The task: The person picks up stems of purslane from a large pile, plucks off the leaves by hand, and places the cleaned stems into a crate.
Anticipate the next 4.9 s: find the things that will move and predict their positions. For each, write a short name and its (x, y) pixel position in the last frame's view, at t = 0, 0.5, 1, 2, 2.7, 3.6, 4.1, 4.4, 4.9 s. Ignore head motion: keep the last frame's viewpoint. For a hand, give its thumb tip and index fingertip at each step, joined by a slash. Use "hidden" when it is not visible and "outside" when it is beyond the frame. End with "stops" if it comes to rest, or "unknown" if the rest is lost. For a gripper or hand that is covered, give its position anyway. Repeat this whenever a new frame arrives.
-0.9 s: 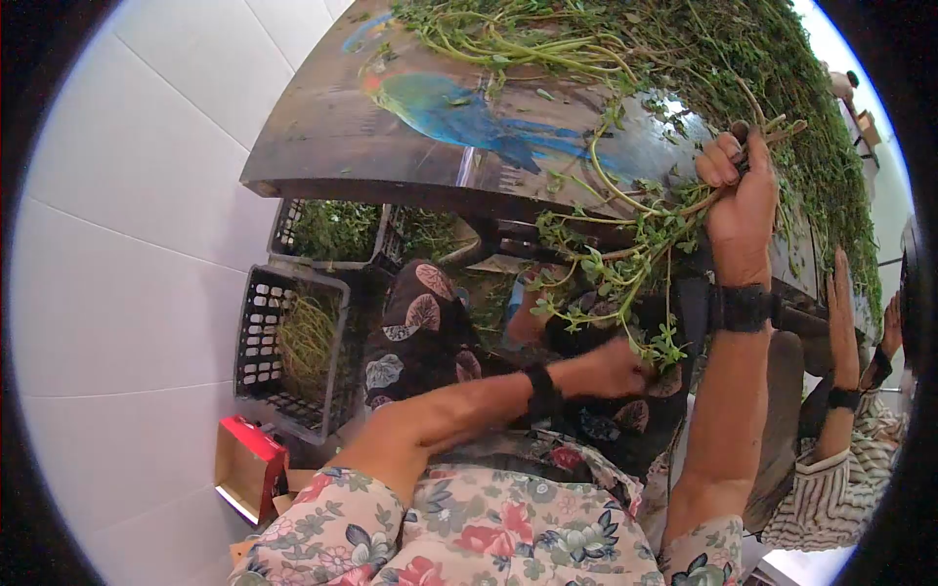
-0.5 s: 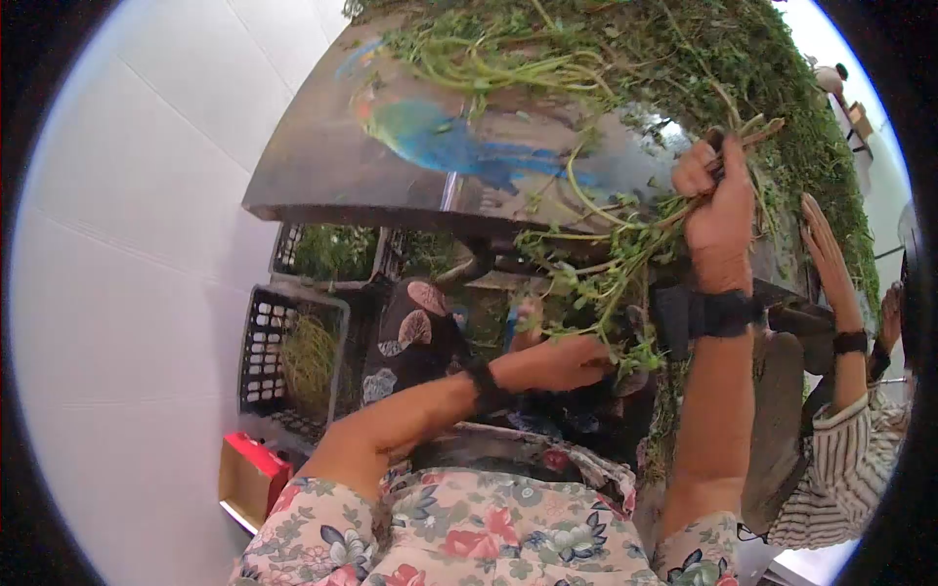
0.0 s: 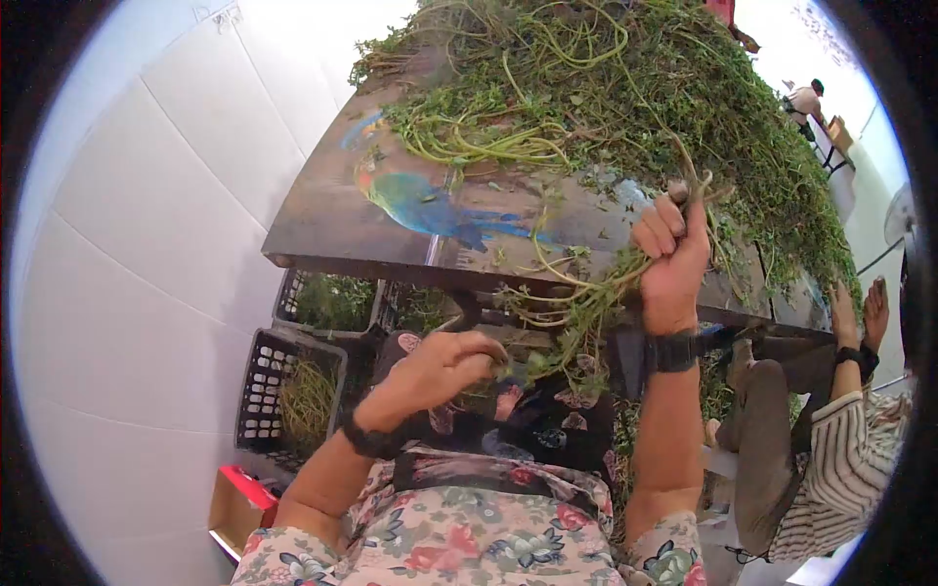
bunch of purslane stems: (623, 278) (596, 284) (554, 286) (539, 288) (531, 283) (527, 280) (523, 281) (560, 287) (580, 301)
handful of plucked purslane leaves: hidden hidden hidden hidden hidden hidden hidden (410, 277) (377, 298)
left hand: (489, 364)/(498, 359) (428, 320)/(438, 302) (480, 318)/(481, 297) (437, 322)/(449, 312) (459, 326)/(473, 315) (493, 326)/(495, 296) (479, 288)/(482, 281) (410, 265)/(411, 263) (376, 265)/(384, 274)
right hand: (698, 195)/(681, 194) (685, 190)/(661, 187) (650, 184)/(609, 185) (615, 197)/(581, 214) (603, 204)/(556, 241) (551, 226)/(524, 248) (498, 261)/(488, 282) (632, 219)/(598, 234) (680, 198)/(650, 221)

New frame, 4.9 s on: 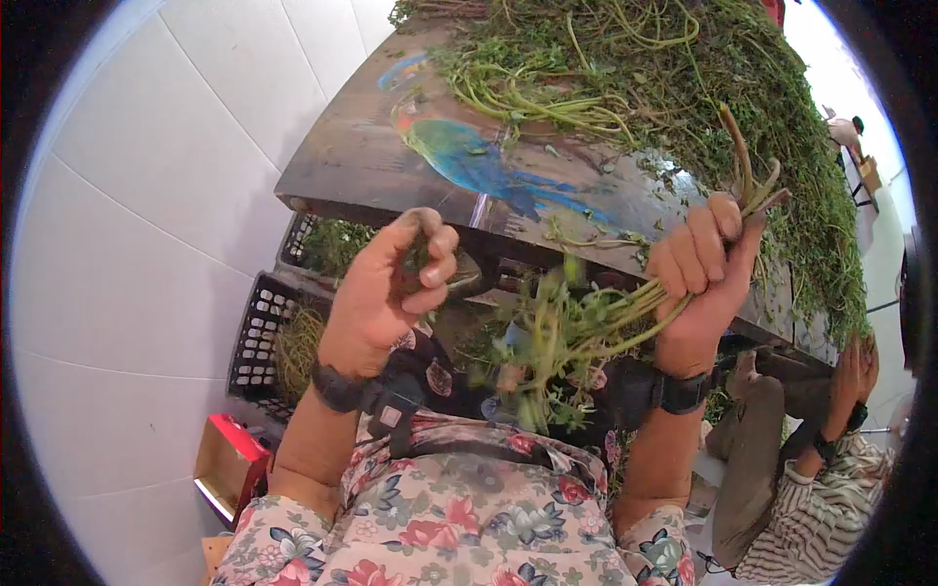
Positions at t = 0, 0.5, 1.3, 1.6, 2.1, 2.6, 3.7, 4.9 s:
bunch of purslane stems: (645, 299) (613, 311) (646, 330) (636, 336) (631, 344) (671, 320) (694, 346) (641, 334)
handful of plucked purslane leaves: (416, 261) (435, 282) (461, 312) (448, 305) hidden hidden (509, 331) hidden
left hand: (418, 221)/(428, 233) (566, 335)/(568, 296) (472, 268)/(481, 271) (460, 252)/(466, 278) (560, 329)/(577, 317) (585, 371)/(611, 361) (528, 305)/(533, 305) (527, 306)/(529, 317)
right hand: (761, 215)/(734, 233) (732, 211)/(688, 241) (797, 291)/(740, 300) (788, 298)/(727, 308) (771, 333)/(713, 319) (767, 296)/(693, 311) (811, 291)/(780, 303) (767, 270)/(723, 280)

